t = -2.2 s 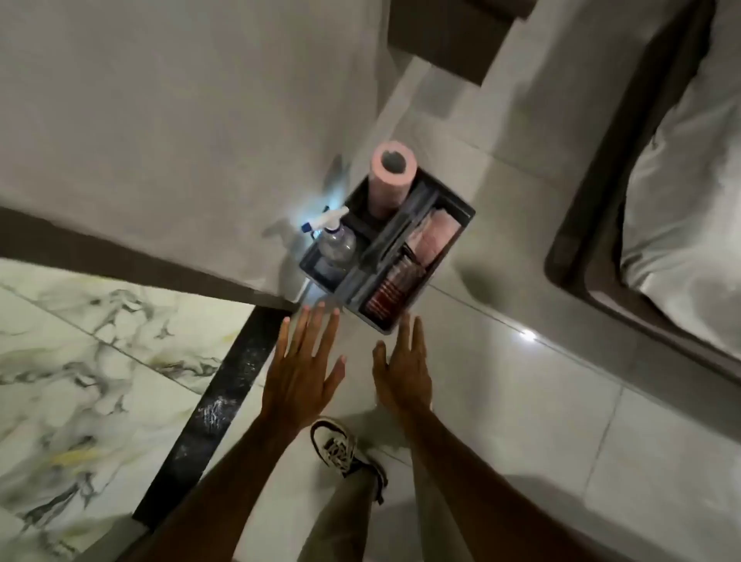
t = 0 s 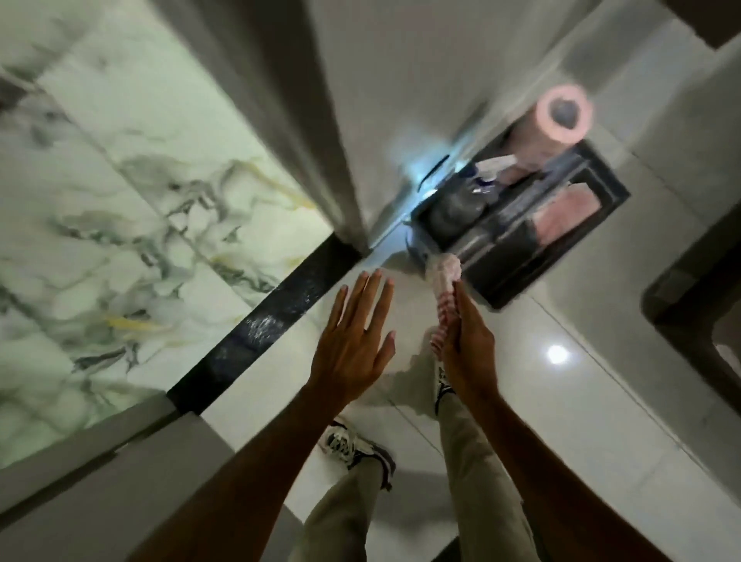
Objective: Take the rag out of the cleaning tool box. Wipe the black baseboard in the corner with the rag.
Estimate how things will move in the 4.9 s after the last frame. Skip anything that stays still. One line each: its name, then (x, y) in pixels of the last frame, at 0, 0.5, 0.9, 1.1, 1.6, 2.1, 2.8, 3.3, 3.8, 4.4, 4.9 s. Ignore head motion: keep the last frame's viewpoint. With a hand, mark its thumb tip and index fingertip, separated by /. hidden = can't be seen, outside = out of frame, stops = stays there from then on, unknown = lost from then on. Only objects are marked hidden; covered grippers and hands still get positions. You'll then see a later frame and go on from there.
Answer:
red and white striped rag: (445, 292) (305, 312) (316, 278) (310, 271) (325, 259) (313, 264) (265, 322) (260, 333) (257, 348) (246, 334) (230, 350)
left hand: (395, 328)/(388, 281) (266, 379)/(248, 359) (312, 342)/(298, 325) (314, 339)/(298, 325) (312, 339)/(294, 325) (312, 342)/(292, 329) (291, 363)/(269, 355) (285, 373)/(262, 369) (281, 378)/(259, 376) (275, 386)/(255, 386) (276, 395)/(253, 395)
right hand: (445, 312)/(459, 281) (312, 330)/(308, 299) (316, 297)/(318, 279) (307, 286)/(310, 266) (319, 274)/(325, 257) (307, 277)/(311, 260) (276, 334)/(265, 319) (271, 347)/(262, 332) (270, 359)/(257, 347) (259, 348)/(245, 334) (245, 359)/(226, 349)

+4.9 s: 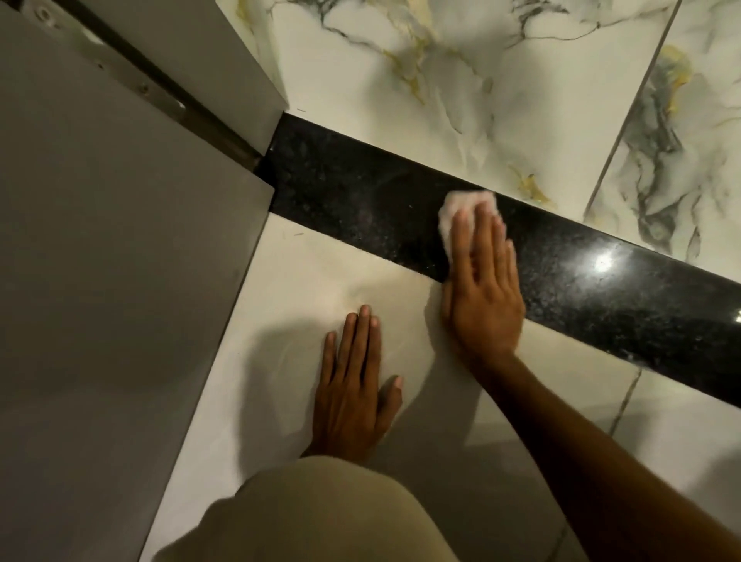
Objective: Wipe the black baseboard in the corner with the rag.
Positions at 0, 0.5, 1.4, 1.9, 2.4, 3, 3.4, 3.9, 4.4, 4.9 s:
red and white striped rag: (468, 218) (440, 197) (523, 244) (687, 297) outside outside outside (443, 209) (375, 199) (377, 236)
left hand: (394, 371)/(370, 318) (377, 368)/(346, 318) (377, 369)/(345, 319) (472, 373)/(468, 315) (546, 398)/(561, 339) (576, 416)/(592, 360) (533, 404)/(548, 345) (433, 343)/(410, 294) (381, 344)/(357, 297) (388, 344)/(352, 299)
right hand: (459, 268)/(475, 209) (435, 249)/(444, 188) (507, 297)/(527, 242) (635, 334)/(699, 297) outside outside (702, 303)/outside (433, 256)/(448, 203) (384, 244)/(370, 193) (411, 287)/(373, 240)

